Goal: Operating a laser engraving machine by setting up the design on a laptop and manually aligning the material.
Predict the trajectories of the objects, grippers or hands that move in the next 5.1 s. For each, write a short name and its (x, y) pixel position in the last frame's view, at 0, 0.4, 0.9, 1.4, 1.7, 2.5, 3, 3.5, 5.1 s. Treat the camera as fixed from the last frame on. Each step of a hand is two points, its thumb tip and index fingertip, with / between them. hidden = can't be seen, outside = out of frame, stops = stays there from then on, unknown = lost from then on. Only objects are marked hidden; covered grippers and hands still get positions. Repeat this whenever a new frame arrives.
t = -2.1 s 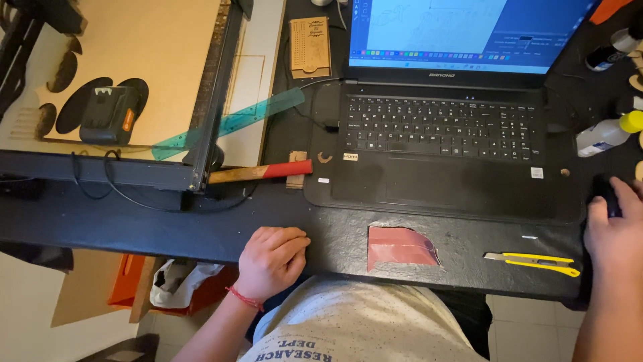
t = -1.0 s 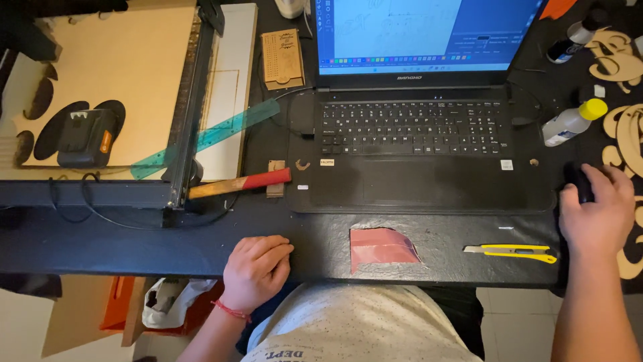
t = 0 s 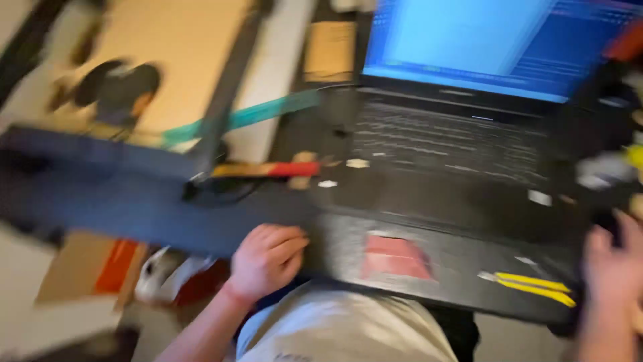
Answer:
black computer mouse: (606, 225) (611, 236) (613, 236) (611, 236) (611, 236) (611, 236) (612, 236) (613, 235) hidden
right hand: (600, 230)/(615, 211) (606, 239)/(624, 221) stops

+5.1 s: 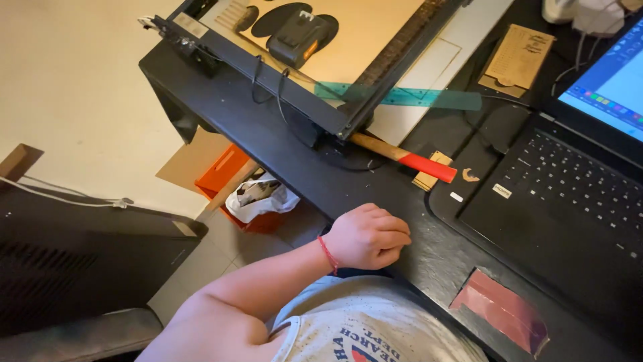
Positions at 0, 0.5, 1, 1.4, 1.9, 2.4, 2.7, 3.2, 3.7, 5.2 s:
left hand: (403, 245)/(406, 243) (422, 235)/(432, 232) (454, 129)/(429, 98) (451, 139)/(434, 102) (453, 184)/(457, 146) (421, 257)/(429, 240) (421, 256)/(428, 244) stops

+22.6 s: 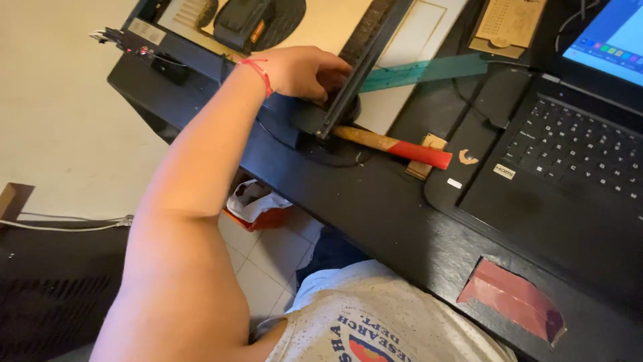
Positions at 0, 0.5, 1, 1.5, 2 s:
round black puck: (347, 109) (347, 109) (349, 110) (290, 33) (240, 162)
left hand: (320, 96)/(349, 79) (318, 105)/(336, 78) (332, 113)/(352, 93) (297, 61)/(293, 16) (254, 181)/(240, 145)

